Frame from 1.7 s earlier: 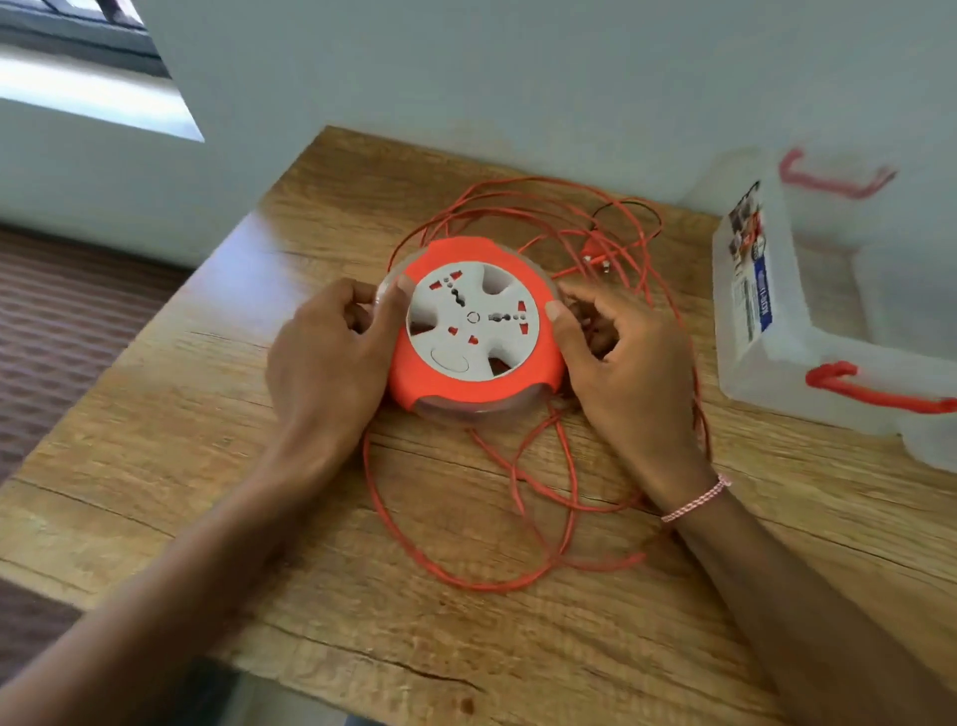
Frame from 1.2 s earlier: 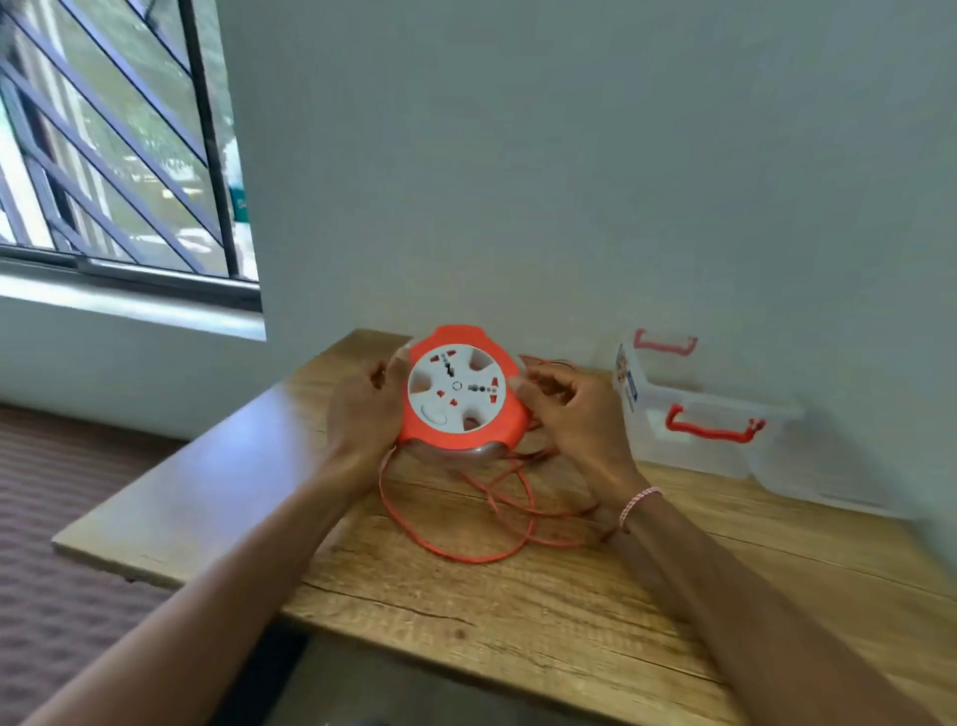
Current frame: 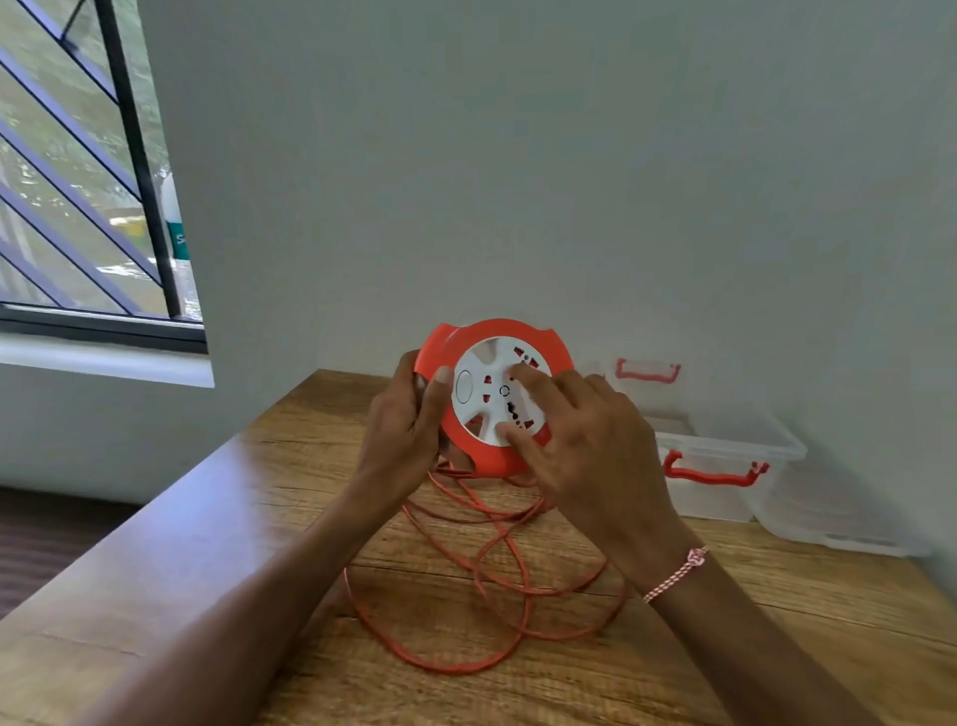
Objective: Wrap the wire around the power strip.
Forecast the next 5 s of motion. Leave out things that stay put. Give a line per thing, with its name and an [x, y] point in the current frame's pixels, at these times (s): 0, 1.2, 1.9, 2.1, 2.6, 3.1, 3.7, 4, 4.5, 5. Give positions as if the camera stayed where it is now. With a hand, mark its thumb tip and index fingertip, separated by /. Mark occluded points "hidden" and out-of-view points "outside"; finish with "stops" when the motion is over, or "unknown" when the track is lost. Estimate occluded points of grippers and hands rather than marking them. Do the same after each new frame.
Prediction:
round orange and white extension reel with cord: [495, 394] [476, 368] [474, 370] [476, 366] [465, 360] [475, 370] [461, 360] [472, 375] [464, 362] [471, 373]
left hand: [447, 361]/[450, 361] [430, 357]/[422, 339] [428, 352]/[422, 336] [428, 355]/[417, 335] [415, 352]/[407, 335] [428, 360]/[415, 337] [413, 352]/[403, 335] [426, 359]/[417, 338] [414, 357]/[412, 344] [426, 358]/[420, 344]
right hand: [507, 420]/[524, 364] [469, 336]/[495, 361] [453, 388]/[485, 327] [472, 336]/[503, 341] [467, 392]/[456, 320] [467, 341]/[502, 344] [460, 392]/[453, 322] [454, 401]/[476, 337] [470, 350]/[503, 339] [455, 399]/[472, 329]

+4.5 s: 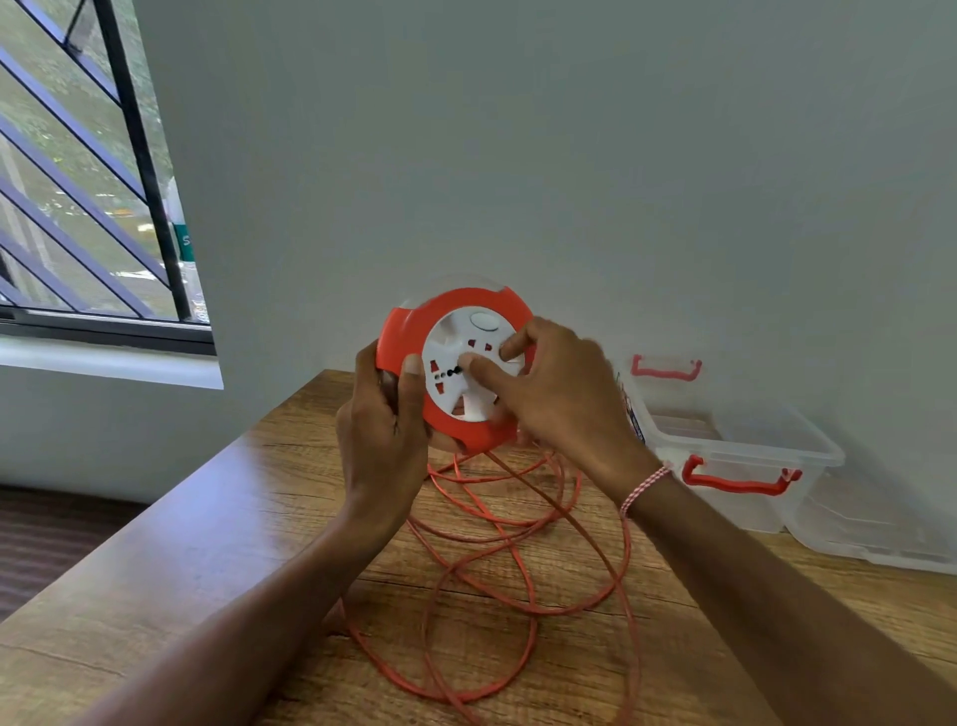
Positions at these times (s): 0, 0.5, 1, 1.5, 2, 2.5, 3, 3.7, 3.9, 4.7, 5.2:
round orange and white extension reel with cord: [462, 364] [470, 375] [461, 365] [476, 379] [466, 369] [476, 379] [466, 368] [478, 375] [481, 381] [482, 382] [461, 365]
left hand: [410, 359]/[407, 345] [421, 360]/[416, 345] [407, 355]/[402, 343] [427, 362]/[422, 345] [413, 360]/[410, 346] [429, 364]/[425, 345] [414, 360]/[408, 344] [423, 361]/[418, 345] [431, 368]/[420, 342] [434, 367]/[425, 346] [414, 356]/[406, 337]
right hand: [470, 351]/[506, 338] [455, 402]/[472, 328] [480, 340]/[491, 355] [463, 410]/[480, 337] [487, 346]/[507, 346] [458, 408]/[481, 337] [470, 364]/[505, 325] [448, 389]/[492, 330] [465, 350]/[513, 350] [453, 367]/[507, 338] [475, 399]/[463, 328]

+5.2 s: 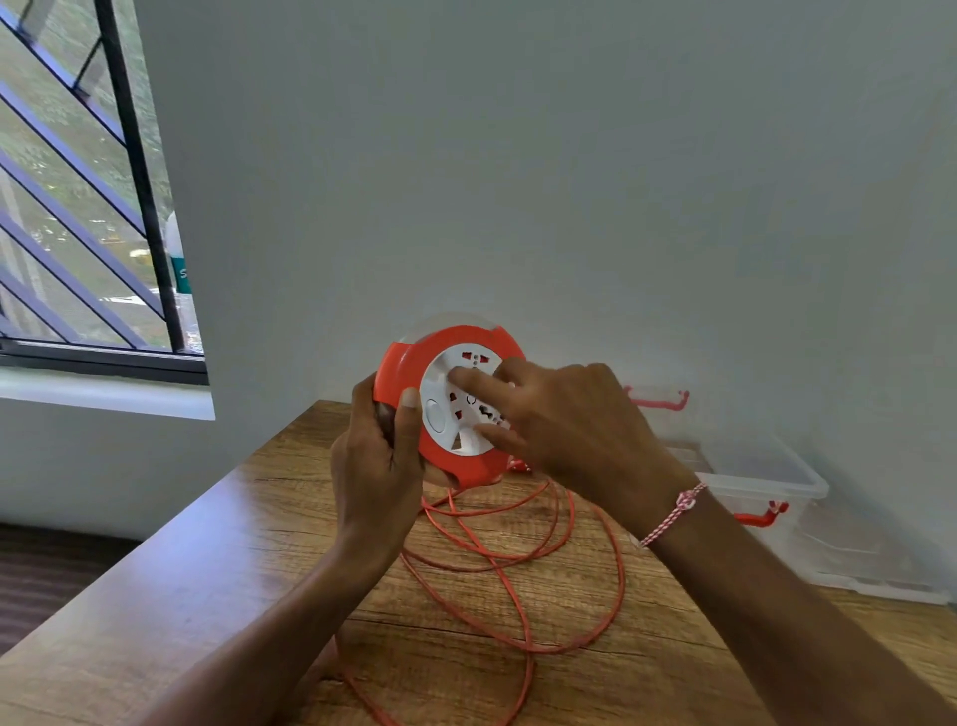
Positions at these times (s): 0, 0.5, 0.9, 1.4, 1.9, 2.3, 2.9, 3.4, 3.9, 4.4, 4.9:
round orange and white extension reel with cord: [456, 401] [468, 408] [454, 399] [469, 413] [465, 411] [467, 413] [473, 421] [456, 402] [470, 418] [459, 405] [474, 419]
left hand: [411, 394]/[403, 375] [420, 402]/[408, 376] [411, 394]/[402, 373] [423, 403]/[406, 375] [421, 398]/[411, 376] [423, 406]/[410, 380] [429, 405]/[416, 377] [408, 394]/[402, 383] [427, 403]/[419, 380] [414, 397]/[407, 382] [427, 405]/[417, 381]
right hand: [469, 435]/[458, 365] [477, 368]/[501, 381] [462, 439]/[447, 365] [469, 375]/[498, 383] [455, 439]/[460, 361] [466, 385]/[505, 383] [445, 434]/[485, 372] [474, 414]/[490, 363] [458, 442]/[473, 370] [470, 413]/[485, 360] [458, 392]/[502, 378]

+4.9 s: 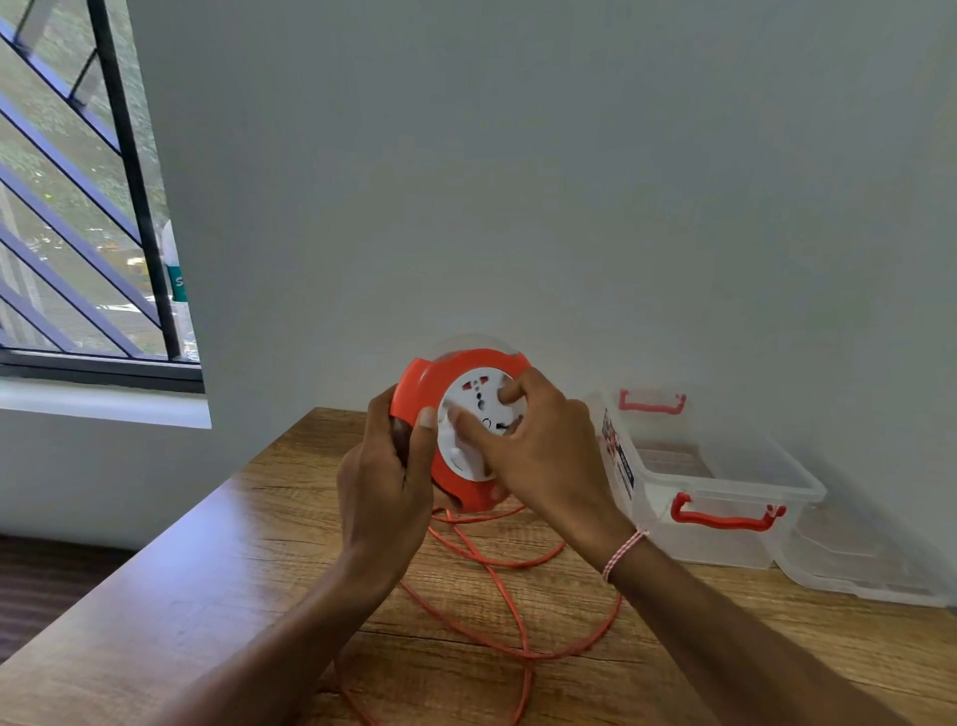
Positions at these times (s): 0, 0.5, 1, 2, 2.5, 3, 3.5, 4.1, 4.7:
round orange and white extension reel with cord: [470, 425] [458, 416] [472, 431] [473, 426] [453, 410] [474, 429] [463, 420] [472, 425] [457, 415]
left hand: [422, 412]/[412, 387] [411, 405]/[406, 394] [425, 409]/[414, 389] [428, 410]/[417, 387] [405, 396]/[404, 384] [424, 410]/[416, 391] [413, 404]/[411, 397] [422, 409]/[416, 389] [411, 399]/[413, 391]
right hand: [453, 399]/[497, 384] [460, 446]/[453, 375] [455, 398]/[498, 395] [452, 402]/[501, 388] [481, 436]/[444, 381] [446, 441]/[488, 384] [474, 435]/[465, 369] [445, 423]/[490, 378] [467, 448]/[440, 380]

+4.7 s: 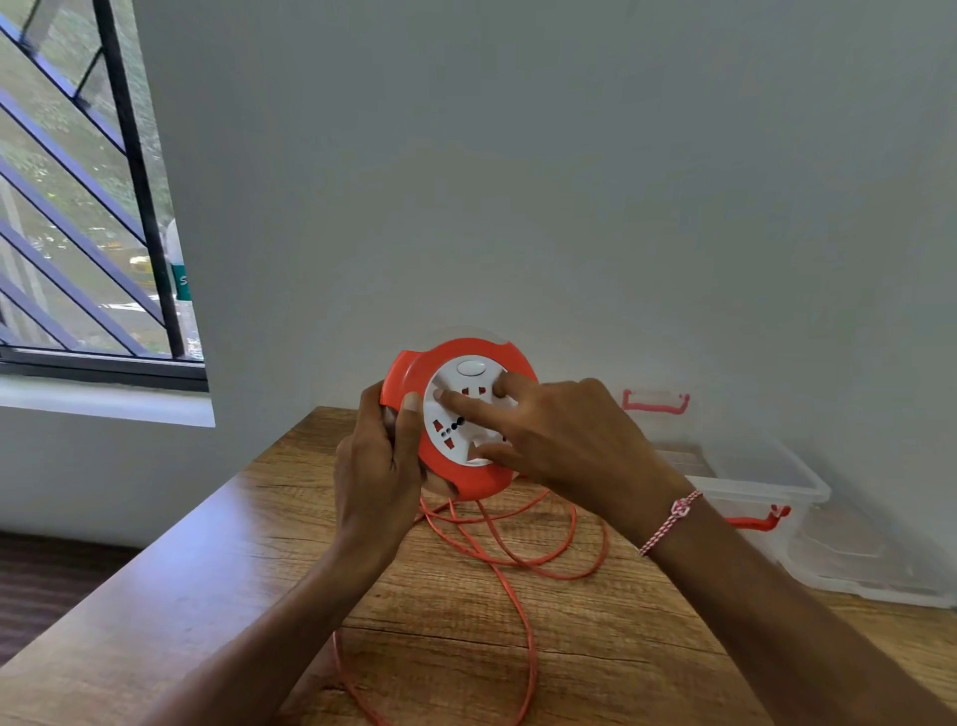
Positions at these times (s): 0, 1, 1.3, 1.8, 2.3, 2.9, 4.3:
left hand: [416, 398]/[419, 391] [411, 401]/[408, 389] [427, 407]/[424, 393] [410, 398]/[411, 391] [421, 402]/[419, 388] [405, 396]/[401, 382] [418, 402]/[402, 372]
right hand: [473, 447]/[445, 380] [471, 449]/[449, 382] [453, 416]/[496, 372] [476, 443]/[459, 376] [457, 440]/[475, 369] [469, 435]/[453, 365] [457, 443]/[468, 367]

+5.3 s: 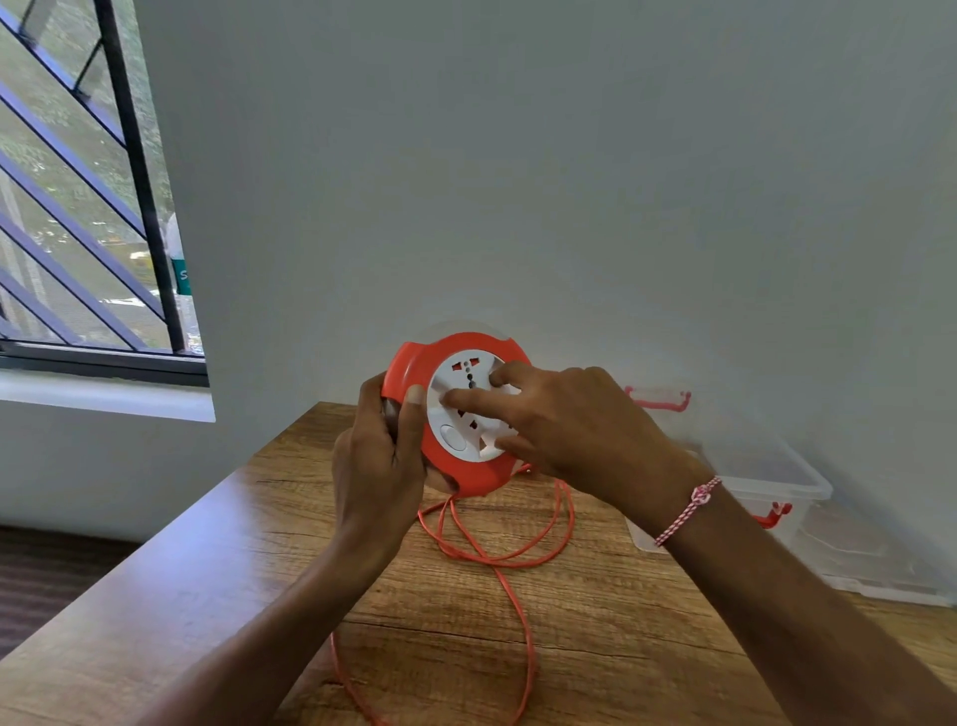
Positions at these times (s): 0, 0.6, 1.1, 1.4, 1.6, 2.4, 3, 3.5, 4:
round orange and white extension reel with cord: [464, 410] [470, 417] [469, 404] [458, 399] [456, 399] [468, 410] [464, 408] [464, 404] [450, 391]
left hand: [417, 389]/[413, 378] [418, 401]/[408, 380] [418, 396]/[402, 371] [403, 389]/[400, 379] [403, 387]/[400, 377] [421, 397]/[412, 377] [416, 391]/[409, 371] [411, 392]/[411, 378] [399, 382]/[396, 371]
right hand: [480, 433]/[445, 384] [445, 435]/[478, 367] [464, 373]/[505, 377] [469, 408]/[496, 351] [458, 442]/[448, 365] [462, 388]/[504, 372] [480, 437]/[455, 374] [467, 381]/[503, 367] [476, 430]/[453, 362]

